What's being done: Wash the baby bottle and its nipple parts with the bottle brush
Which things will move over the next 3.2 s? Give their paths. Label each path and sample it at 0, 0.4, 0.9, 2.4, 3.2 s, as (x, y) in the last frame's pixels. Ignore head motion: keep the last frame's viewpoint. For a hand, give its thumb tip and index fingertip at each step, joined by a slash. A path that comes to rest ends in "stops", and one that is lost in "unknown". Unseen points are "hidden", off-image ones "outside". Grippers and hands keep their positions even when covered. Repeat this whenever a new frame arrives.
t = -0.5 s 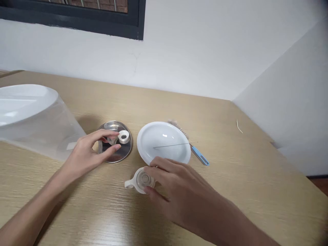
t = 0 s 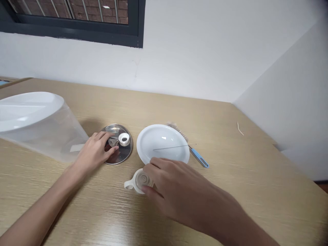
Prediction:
clear silicone nipple: (113, 141) (110, 141) (118, 141) (133, 134) (127, 142)
right hand: (146, 185)/(152, 188) (144, 182)/(154, 181) (122, 145)/(121, 138) (134, 137)/(133, 134) (128, 144)/(125, 130)

